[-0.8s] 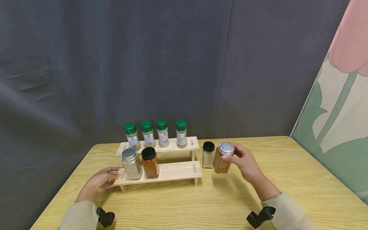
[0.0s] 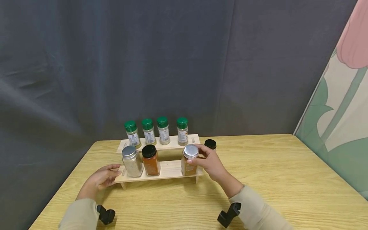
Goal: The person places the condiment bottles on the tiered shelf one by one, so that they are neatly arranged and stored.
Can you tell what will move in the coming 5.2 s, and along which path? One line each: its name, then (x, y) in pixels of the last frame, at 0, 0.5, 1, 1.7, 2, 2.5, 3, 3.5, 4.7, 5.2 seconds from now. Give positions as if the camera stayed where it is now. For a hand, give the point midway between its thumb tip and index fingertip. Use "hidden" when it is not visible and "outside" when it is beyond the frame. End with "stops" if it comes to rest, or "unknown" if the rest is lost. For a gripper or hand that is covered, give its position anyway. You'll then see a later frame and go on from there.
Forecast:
silver-lidded jar of orange-brown spice: (190, 160) (176, 163) (172, 162) stops
right hand: (193, 154) (178, 156) (173, 154) (173, 153) (173, 153) (179, 152) (193, 152) (211, 151) (219, 146) (215, 146)

